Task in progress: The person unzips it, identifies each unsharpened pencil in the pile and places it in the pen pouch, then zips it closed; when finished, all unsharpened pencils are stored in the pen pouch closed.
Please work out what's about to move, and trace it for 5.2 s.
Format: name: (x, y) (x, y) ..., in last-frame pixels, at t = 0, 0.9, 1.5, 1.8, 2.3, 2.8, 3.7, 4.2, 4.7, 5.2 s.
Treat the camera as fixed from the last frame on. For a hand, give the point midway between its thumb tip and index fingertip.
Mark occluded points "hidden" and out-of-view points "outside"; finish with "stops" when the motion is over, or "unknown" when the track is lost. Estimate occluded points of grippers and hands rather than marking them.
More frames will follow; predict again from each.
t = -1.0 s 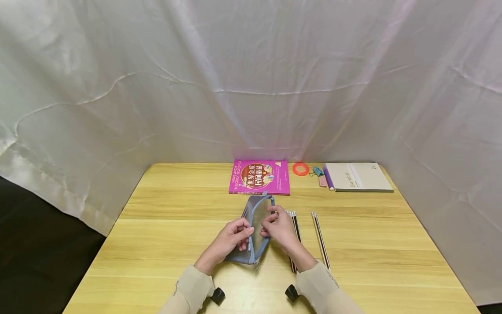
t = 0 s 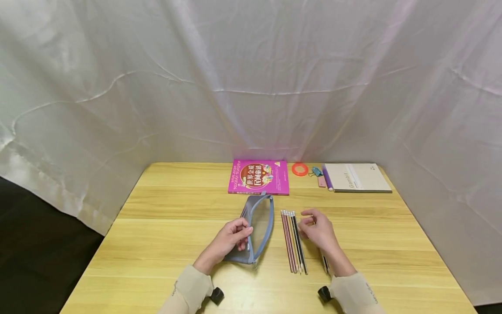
black striped unsharpened pencil: (300, 242) (300, 242) (301, 237) (300, 237) (301, 238) (303, 240) (300, 227) (295, 220) (288, 218) (274, 224)
right hand: (302, 219) (301, 225) (301, 224) (300, 224) (301, 225) (300, 224) (303, 212) (299, 208) (288, 206) (276, 213)

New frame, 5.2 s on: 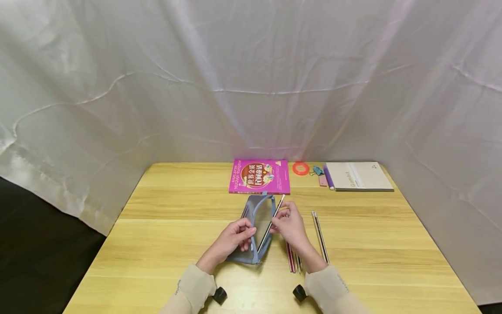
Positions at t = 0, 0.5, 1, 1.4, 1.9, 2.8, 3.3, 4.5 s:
pair of sharpened black and yellow pencils: (299, 262) (299, 262) (299, 262) (299, 262) (299, 262) (299, 262) (299, 262) (299, 242)
right hand: (277, 212) (266, 218) (268, 219) (269, 219) (269, 218) (296, 217) (297, 224) (297, 230)

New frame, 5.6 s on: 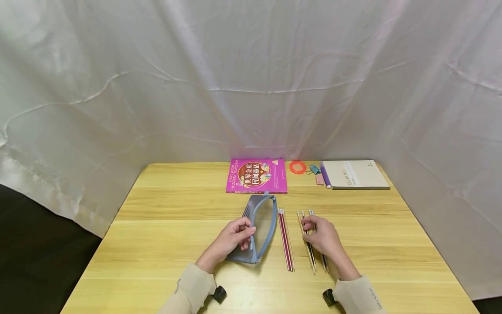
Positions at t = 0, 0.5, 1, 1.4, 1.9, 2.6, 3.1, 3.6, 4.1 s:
right hand: (303, 229) (288, 227) (287, 228) (291, 228) (290, 228) (291, 221) (292, 219) (293, 224) (297, 227)

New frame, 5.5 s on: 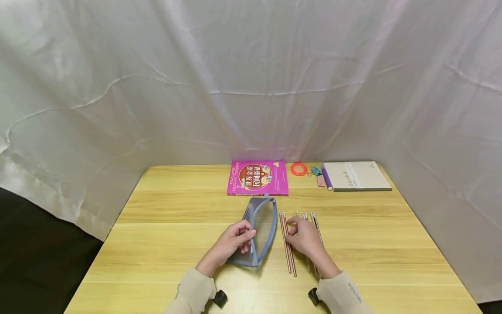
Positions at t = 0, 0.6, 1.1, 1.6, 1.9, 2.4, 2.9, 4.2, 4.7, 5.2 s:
red striped unsharpened pencil: (289, 244) (290, 231) (278, 222) (264, 230) (262, 232) hidden hidden hidden hidden hidden
red striped unsharpened pencil: (285, 242) (285, 242) (285, 242) (285, 242) (285, 242) (285, 242) (281, 242) (279, 231) (264, 230) (259, 231)
right hand: (289, 230) (292, 218) (284, 210) (268, 221) (268, 221) (283, 226) (283, 230) (282, 219) (268, 221) (264, 224)

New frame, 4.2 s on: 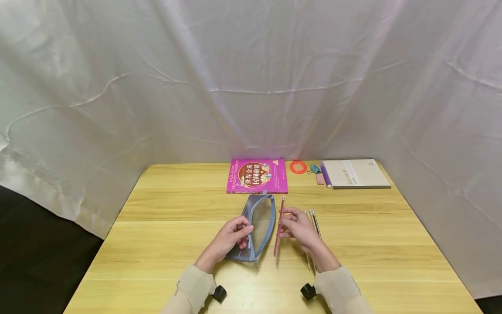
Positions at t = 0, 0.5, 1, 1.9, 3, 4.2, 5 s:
blue-gray mesh pen pouch: (253, 228) (254, 228) (254, 228) (255, 228) (257, 232) (260, 227) (261, 220)
red striped unsharpened pencil: (278, 227) (264, 226) (259, 227) hidden hidden hidden hidden
left hand: (253, 230) (254, 230) (255, 230) (253, 230) (255, 260) (250, 252) (249, 246)
right hand: (282, 217) (267, 219) (264, 221) (276, 218) (277, 215) (274, 225) (258, 252)

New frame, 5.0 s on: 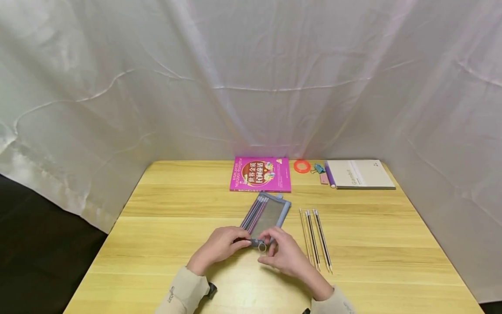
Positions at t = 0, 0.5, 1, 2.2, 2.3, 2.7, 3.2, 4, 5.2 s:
blue-gray mesh pen pouch: (264, 219) (264, 219) (264, 219) (261, 220) (260, 220) (261, 225) (252, 226) (252, 226) hidden
left hand: (251, 244) (252, 243) (252, 245) (251, 245) (250, 246) (235, 247) (219, 245) (220, 240) unknown
right hand: (261, 251) (265, 242) (268, 237) (275, 238) (276, 238) (288, 231) (296, 222) (293, 225) unknown

